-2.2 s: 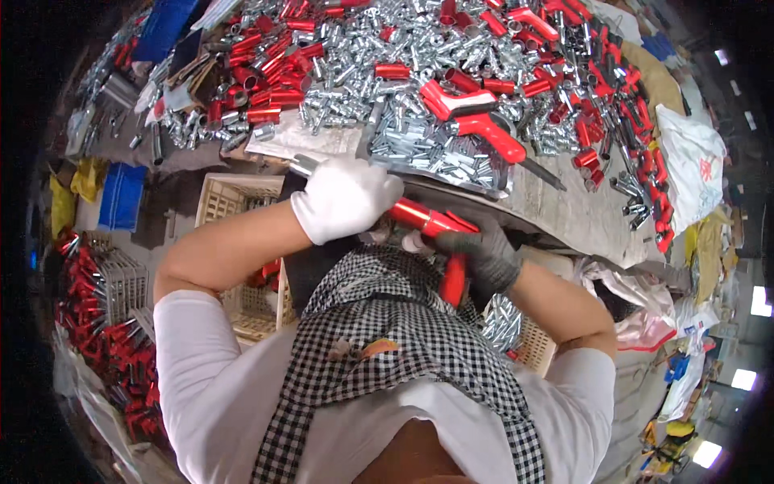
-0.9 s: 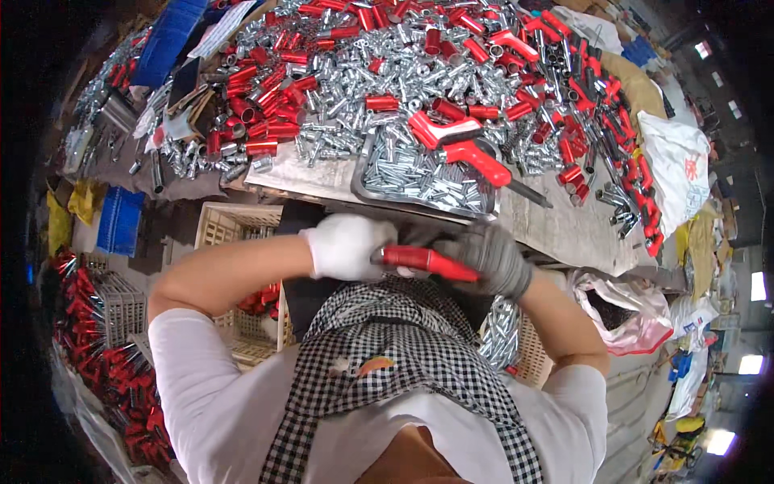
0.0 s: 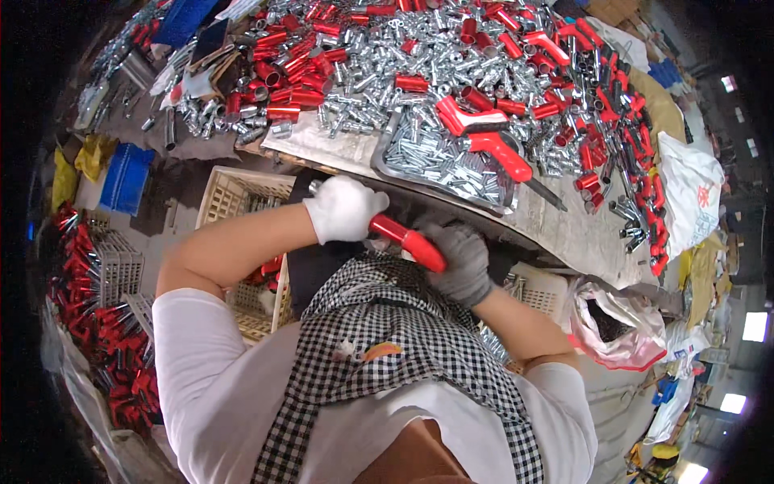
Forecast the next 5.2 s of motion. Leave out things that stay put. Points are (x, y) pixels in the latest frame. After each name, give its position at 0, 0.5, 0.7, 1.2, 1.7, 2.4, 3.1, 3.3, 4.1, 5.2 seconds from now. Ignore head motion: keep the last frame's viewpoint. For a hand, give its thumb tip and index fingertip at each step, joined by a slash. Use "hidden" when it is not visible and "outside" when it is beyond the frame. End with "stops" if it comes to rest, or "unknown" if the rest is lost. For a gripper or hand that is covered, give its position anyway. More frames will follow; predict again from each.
red-handled gun-shaped tool with steel barrel: (382, 225) (317, 188) (330, 224) (348, 241) (372, 216) (351, 188) (368, 213) (368, 206) (383, 222) (405, 242)
small silver metal nozzle: hidden hidden hidden (414, 153) (399, 196) (368, 179) (385, 206) (385, 199) (407, 215) (437, 235)
left hand: (369, 223)/(371, 212) (291, 120)/(333, 136) (350, 200)/(363, 203) (383, 237)/(396, 238) (389, 227)/(406, 199) (355, 195)/(362, 189) (367, 223)/(375, 224) (365, 219)/(379, 224) (396, 242)/(379, 225) (404, 260)/(404, 237)
right hand: (423, 257)/(426, 231) (352, 276)/(331, 209) (402, 149)/(424, 125) (421, 152)/(416, 150) (386, 217)/(380, 201) (335, 54)/(328, 51) (335, 53)/(339, 44) (332, 55)/(335, 46) (400, 228)/(386, 201) (425, 258)/(418, 202)

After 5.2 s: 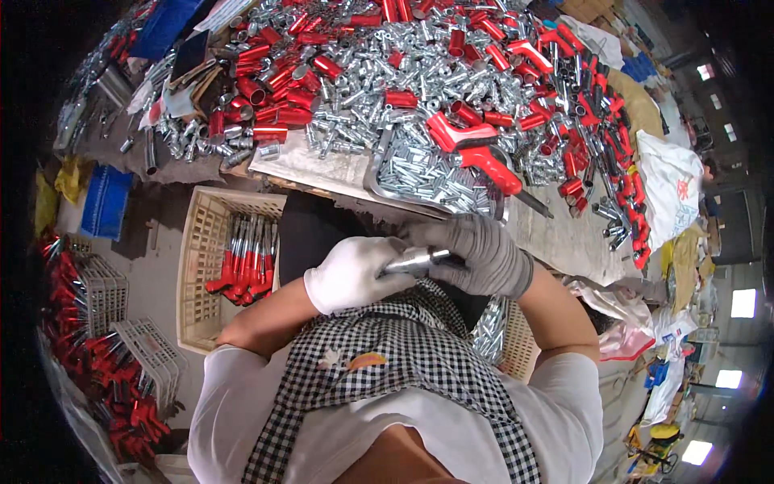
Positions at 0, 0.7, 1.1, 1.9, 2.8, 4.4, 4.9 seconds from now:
red-handled gun-shaped tool with steel barrel: (406, 264) (404, 253) (404, 247) (423, 289) hidden (307, 251) (269, 274)
small silver metal nozzle: (438, 255) (428, 240) hidden hidden hidden hidden hidden
left hand: (406, 280)/(404, 258) (395, 265)/(387, 249) (394, 244)/(401, 240) (424, 250)/(433, 253) (376, 271)/(374, 272) (209, 216)/(252, 199) (266, 299)/(265, 300)
right hand: (429, 280)/(418, 225) (414, 273)/(410, 235) (446, 277)/(430, 257) (421, 270)/(418, 273) (365, 248)/(365, 235) (360, 253)/(334, 268) (383, 275)/(373, 272)

